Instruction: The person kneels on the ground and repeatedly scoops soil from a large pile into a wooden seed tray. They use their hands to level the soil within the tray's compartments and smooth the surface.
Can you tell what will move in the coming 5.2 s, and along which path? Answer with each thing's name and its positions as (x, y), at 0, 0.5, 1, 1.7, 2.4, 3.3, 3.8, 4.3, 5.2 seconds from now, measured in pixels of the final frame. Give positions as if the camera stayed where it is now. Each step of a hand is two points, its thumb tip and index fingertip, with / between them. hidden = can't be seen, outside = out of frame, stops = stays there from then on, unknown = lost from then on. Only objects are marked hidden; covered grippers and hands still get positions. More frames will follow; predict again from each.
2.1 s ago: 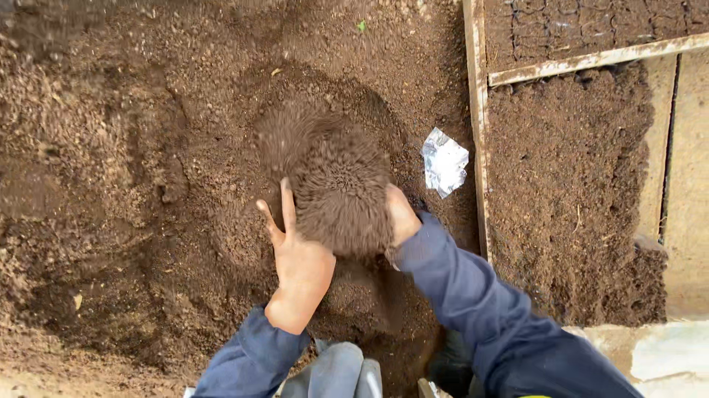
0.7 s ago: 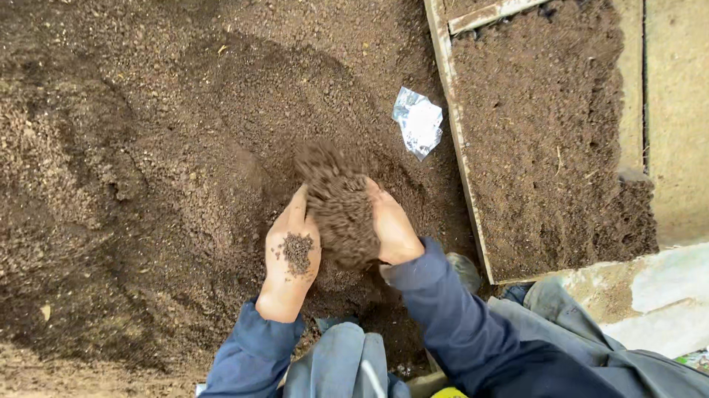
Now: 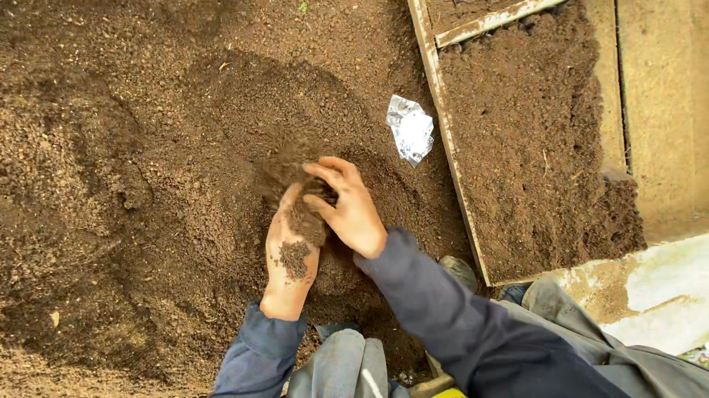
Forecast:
small clear plastic seedling bag: hidden (345, 200) (639, 160) hidden hidden hidden hidden hidden hidden
small clear plastic seedling bag: hidden hidden hidden (400, 108) (362, 223) hidden hidden (292, 202) hidden
left hand: (311, 210)/(308, 180) (320, 204)/(340, 190) (397, 205)/(389, 187) (343, 220)/(366, 208) (357, 230)/(356, 227) (315, 225)/(311, 230) (321, 231)/(308, 223) (298, 241)/(301, 223) (325, 232)/(316, 198)
right hand: (313, 197)/(309, 177) (361, 237)/(358, 198) (648, 169)/(628, 154) (406, 99)/(406, 89) (359, 221)/(354, 213) (361, 169)/(330, 156) (315, 179)/(290, 157) (290, 133)/(283, 140) (357, 220)/(360, 187)

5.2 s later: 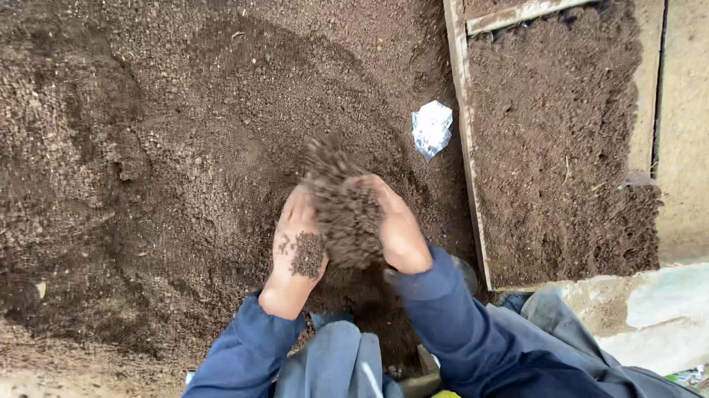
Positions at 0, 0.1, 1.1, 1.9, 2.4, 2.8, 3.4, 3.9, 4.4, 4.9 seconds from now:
small clear plastic seedling bag: hidden hidden hidden hidden hidden (385, 233) (337, 225) (317, 209) (312, 207) (307, 204)
left hand: (325, 228)/(319, 193) (333, 229)/(331, 205) (304, 203)/(352, 191) (392, 206)/(406, 197) (377, 234)/(389, 214) (370, 221)/(370, 224) (324, 216)/(321, 218) (317, 229)/(312, 219) (309, 224)/(309, 227) (305, 219)/(304, 225)
right hand: (360, 218)/(365, 184) (343, 204)/(330, 179) (359, 241)/(358, 208) (623, 194)/(622, 188) (409, 126)/(413, 125) (385, 231)/(383, 211) (332, 215)/(329, 210) (403, 207)/(400, 190) (367, 150)/(346, 140) (339, 138)/(314, 146)

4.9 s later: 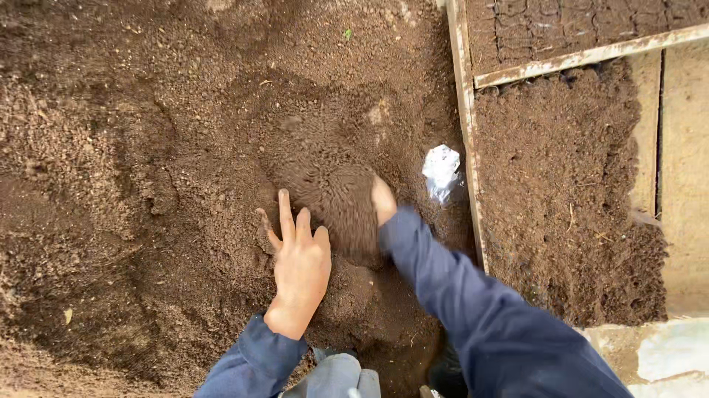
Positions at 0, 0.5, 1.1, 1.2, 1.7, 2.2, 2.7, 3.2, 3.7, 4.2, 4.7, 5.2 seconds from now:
small clear plastic seedling bag: (323, 229) (318, 226) hidden hidden hidden hidden (343, 240) (688, 203) hidden hidden hidden hidden
small clear plastic seedling bag: hidden hidden hidden hidden hidden hidden hidden hidden hidden (417, 273) (370, 245) (335, 224)
left hand: (320, 243)/(318, 248) (310, 269)/(320, 239) (335, 247)/(326, 213) (337, 252)/(331, 226) (341, 248)/(336, 232) (324, 248)/(315, 217) (323, 219)/(341, 204) (416, 253)/(401, 217) (394, 253)/(409, 234) (408, 265)/(407, 258) (363, 256)/(363, 266) (328, 248)/(327, 241)
right hand: (356, 164)/(332, 171) (309, 132)/(278, 133) (337, 229)/(336, 204) (348, 208)/(337, 198) (348, 225)/(342, 206) (344, 227)/(330, 209) (362, 262)/(366, 232) (678, 217)/(676, 198) (604, 209)/(608, 204) (415, 245)/(414, 249) (367, 240)/(365, 236) (396, 230)/(393, 215)

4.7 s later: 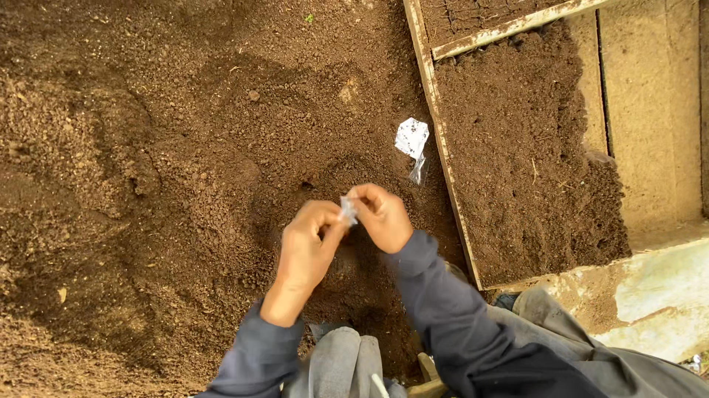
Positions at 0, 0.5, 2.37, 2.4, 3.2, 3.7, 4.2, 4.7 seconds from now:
small clear plastic seedling bag: (348, 211) (313, 198) hidden hidden (309, 191) (301, 209) (378, 208) (586, 146)
left hand: (341, 218)/(342, 228) (310, 221)/(307, 215) (277, 218)/(272, 190) (286, 218)/(281, 191) (310, 229)/(306, 213) (299, 206)/(280, 185) (331, 202)/(330, 182) (370, 188)/(383, 175)
right hand: (345, 209)/(343, 207) (374, 203)/(370, 191) (315, 202)/(312, 190) (316, 201)/(310, 184) (340, 176)/(338, 154) (316, 196)/(307, 179) (395, 222)/(388, 185) (590, 159)/(587, 152)

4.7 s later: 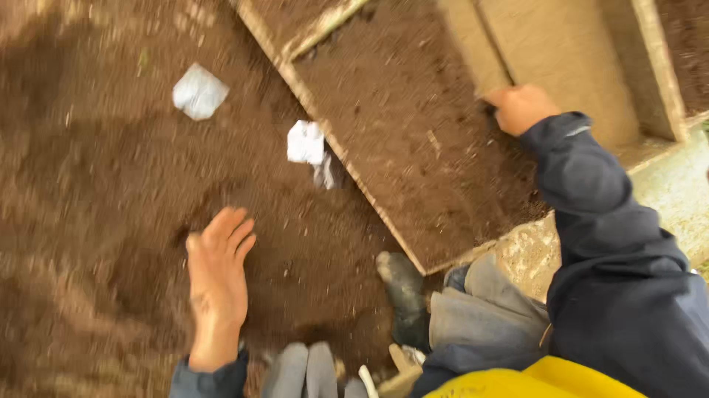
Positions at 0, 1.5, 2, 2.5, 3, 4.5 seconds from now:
small clear plastic seedling bag: (323, 172) (233, 250) (231, 252) (228, 253) (225, 255) (246, 230)
left hand: (188, 249)/(232, 218) (170, 291)/(170, 280) (194, 277)/(192, 280) (168, 275)/(164, 271) (164, 302)/(163, 284) (198, 272)/(190, 250)
right hand: (494, 117)/(491, 110) (306, 239)/(305, 219) (200, 202)/(211, 188) (194, 215)/(192, 191) (116, 195)/(115, 206) (252, 191)/(255, 183)

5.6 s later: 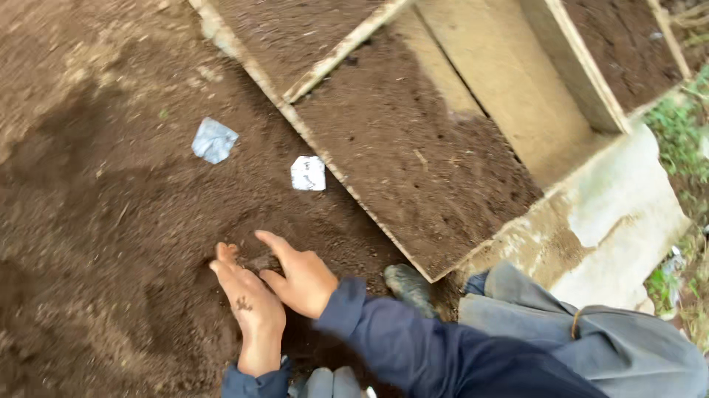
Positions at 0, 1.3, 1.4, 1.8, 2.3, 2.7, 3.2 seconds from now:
small clear plastic seedling bag: (214, 140) (195, 166) (193, 221) (281, 394) outside outside outside
left hand: (212, 281)/(228, 254) (170, 345)/(173, 317) (182, 330)/(151, 302) outside outside outside outside
right hand: (281, 284)/(272, 242) (193, 172)/(197, 171) (192, 221)/(200, 222) (306, 327)/(289, 320) (328, 385)/(317, 391) outside outside

